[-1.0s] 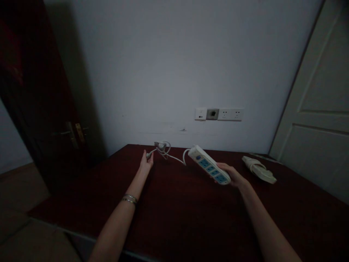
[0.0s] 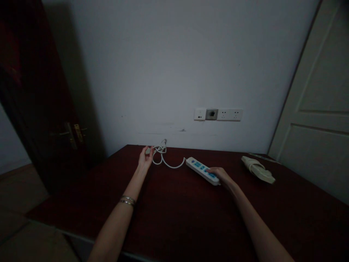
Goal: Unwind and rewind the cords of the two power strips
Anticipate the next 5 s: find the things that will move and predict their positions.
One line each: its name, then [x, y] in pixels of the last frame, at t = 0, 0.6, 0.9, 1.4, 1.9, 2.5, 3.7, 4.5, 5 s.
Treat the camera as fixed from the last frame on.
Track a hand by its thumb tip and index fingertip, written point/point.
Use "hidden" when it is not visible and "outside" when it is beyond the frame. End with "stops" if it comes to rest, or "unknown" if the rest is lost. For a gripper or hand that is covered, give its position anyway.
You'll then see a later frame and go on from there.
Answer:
white power strip with blue sockets and cord: [202, 171] [202, 174] [197, 170] [196, 170] [197, 172] [199, 174] [200, 175] [197, 174] [195, 177]
left hand: [148, 147]/[147, 147] [157, 145]/[159, 142] [170, 150]/[171, 147] [173, 150]/[179, 149] [184, 163]/[183, 157] [189, 167]/[183, 159] [185, 165]/[175, 157] [183, 168]/[185, 161] [189, 168]/[189, 173]
right hand: [207, 170]/[206, 171] [205, 171]/[205, 169] [195, 161]/[193, 152] [192, 162]/[189, 160] [195, 159]/[195, 158] [190, 162]/[194, 163] [187, 164]/[186, 164] [188, 164]/[187, 160] [193, 162]/[192, 159]

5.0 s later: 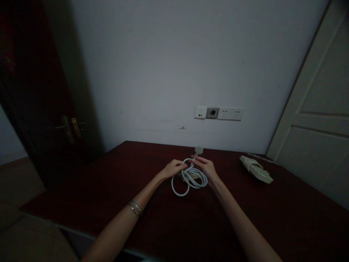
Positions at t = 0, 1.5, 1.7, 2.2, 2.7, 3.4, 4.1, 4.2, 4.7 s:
left hand: [188, 166]/[188, 171] [183, 159]/[184, 162] [187, 162]/[186, 165] [182, 157]/[184, 162] [182, 157]/[184, 161] [182, 154]/[182, 160] [187, 166]/[186, 166] [185, 165]/[185, 164] [184, 159]/[185, 161]
right hand: [192, 160]/[191, 157] [188, 160]/[191, 154] [190, 158]/[193, 153] [190, 161]/[191, 157] [189, 165]/[190, 161] [188, 163]/[191, 160] [192, 165]/[193, 164] [194, 165]/[194, 166] [188, 168]/[187, 163]

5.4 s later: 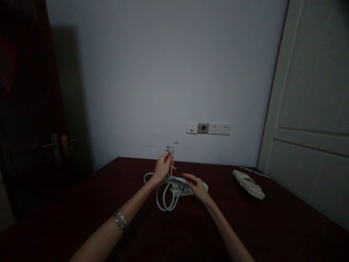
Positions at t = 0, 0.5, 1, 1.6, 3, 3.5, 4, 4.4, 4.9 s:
left hand: [173, 155]/[173, 160] [163, 130]/[166, 134] [118, 51]/[127, 60] [160, 149]/[158, 153] [101, 86]/[98, 100] unknown
right hand: [185, 182]/[181, 176] [183, 196]/[178, 188] [183, 195]/[178, 188] [183, 194]/[178, 188] [182, 194]/[178, 187] [181, 193]/[178, 187] [181, 193]/[178, 185] [183, 195]/[179, 185] [188, 187]/[183, 180]

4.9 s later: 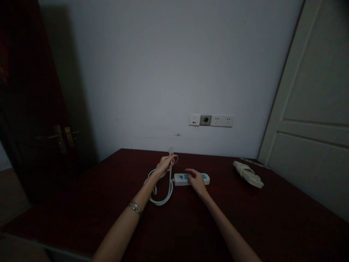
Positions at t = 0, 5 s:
white power strip with blue sockets and cord: [192, 179] [152, 133]
left hand: [175, 154]/[174, 161] [158, 125]/[159, 129]
right hand: [190, 177]/[185, 170] [195, 159]/[193, 164]

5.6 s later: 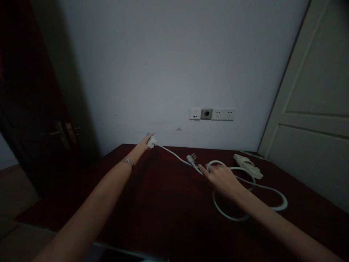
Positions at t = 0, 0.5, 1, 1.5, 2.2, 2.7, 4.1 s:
white power strip with blue sockets and cord: [152, 140] [156, 139] [158, 136] [160, 131] [174, 133] [184, 150] [200, 134]
right hand: [209, 174]/[199, 166] [216, 162]/[209, 158] [222, 144]/[221, 151] [210, 146]/[214, 153] [208, 133]/[208, 128] unknown

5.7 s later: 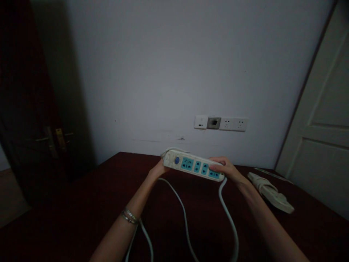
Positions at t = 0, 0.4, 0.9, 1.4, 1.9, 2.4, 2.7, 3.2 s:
white power strip with blue sockets and cord: [194, 165] [201, 152] [197, 166] [201, 188] [197, 155] [194, 156] [199, 157] [197, 157]
left hand: [181, 159]/[183, 159] [188, 168]/[189, 166] [184, 166]/[183, 168] [181, 173]/[176, 172] [189, 159]/[189, 152] [187, 161]/[185, 149] [185, 164]/[187, 154] [185, 162]/[184, 154]
right hand: [208, 168]/[204, 168] [211, 155]/[210, 156] [205, 166]/[208, 170] [215, 182]/[211, 184] [209, 155]/[204, 156] [207, 157]/[202, 163] [212, 159]/[208, 167] [210, 158]/[206, 167]

